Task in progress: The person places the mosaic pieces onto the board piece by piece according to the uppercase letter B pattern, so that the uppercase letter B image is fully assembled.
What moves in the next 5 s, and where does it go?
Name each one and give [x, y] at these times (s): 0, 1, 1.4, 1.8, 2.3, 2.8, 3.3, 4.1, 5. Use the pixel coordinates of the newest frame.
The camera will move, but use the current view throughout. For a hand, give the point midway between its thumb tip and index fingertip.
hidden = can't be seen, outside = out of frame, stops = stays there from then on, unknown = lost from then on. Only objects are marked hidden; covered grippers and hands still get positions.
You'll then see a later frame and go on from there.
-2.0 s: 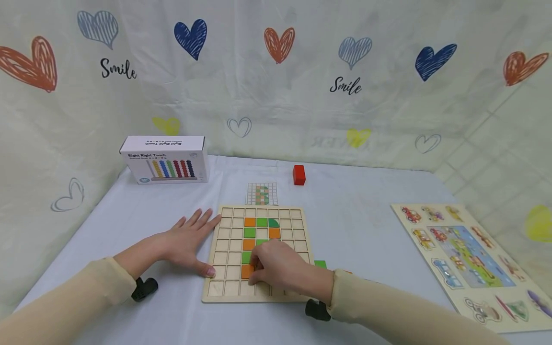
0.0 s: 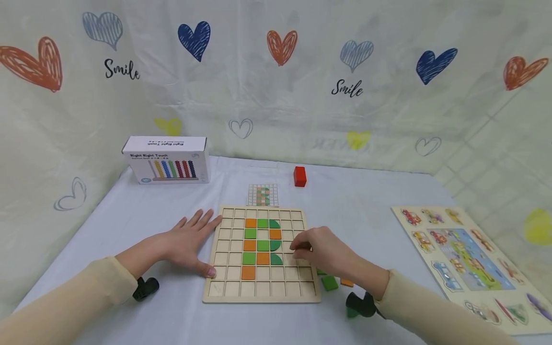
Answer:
green square tile: [321, 271] [322, 261] [322, 261] [317, 256] [268, 280] [250, 287] stops
right hand: [300, 256] [329, 265] [330, 267] [323, 262] [276, 284] [259, 293] [255, 296] [254, 295] [286, 269]

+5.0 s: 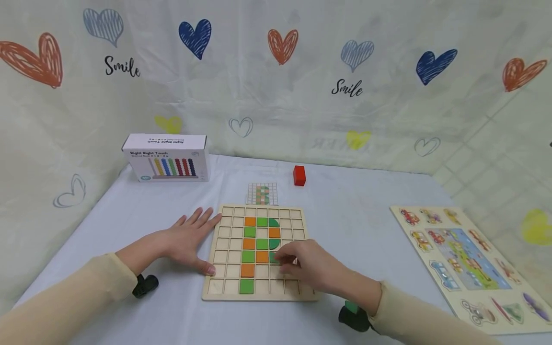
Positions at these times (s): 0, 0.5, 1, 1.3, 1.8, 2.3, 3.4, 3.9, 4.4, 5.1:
orange square tile: [345, 278] [345, 278] [345, 277] [344, 275] [340, 264] [307, 262] [264, 285] stops
right hand: [285, 268] [337, 262] [345, 277] [348, 278] [347, 269] [316, 267] [274, 291] [271, 293] [270, 290] [307, 266]

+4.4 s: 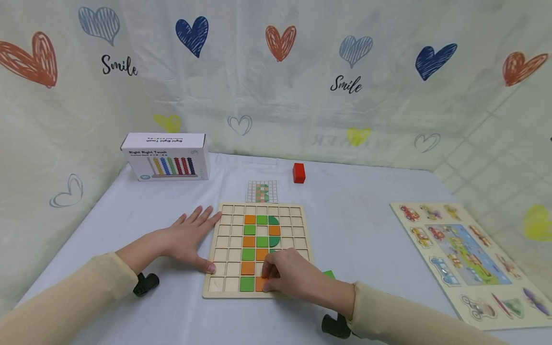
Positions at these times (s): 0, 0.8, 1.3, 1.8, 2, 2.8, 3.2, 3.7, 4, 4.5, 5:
green square tile: [329, 274] [329, 274] [328, 277] [326, 276] [326, 274] [289, 267] [278, 268] stops
right hand: [270, 288] [306, 264] [334, 272] [334, 279] [334, 277] [298, 271] [286, 274] [284, 275] [284, 272] [284, 271] [291, 267]

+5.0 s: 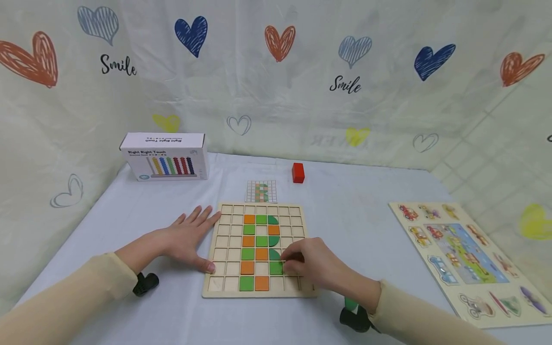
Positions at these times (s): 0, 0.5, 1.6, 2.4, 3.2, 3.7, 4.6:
dark green quarter-circle tile: [350, 304] [350, 304] [343, 288] [320, 267] [280, 273] [275, 283] [275, 283]
right hand: [291, 267] [334, 270] [346, 295] [322, 275] [291, 271] [284, 283] [284, 285]

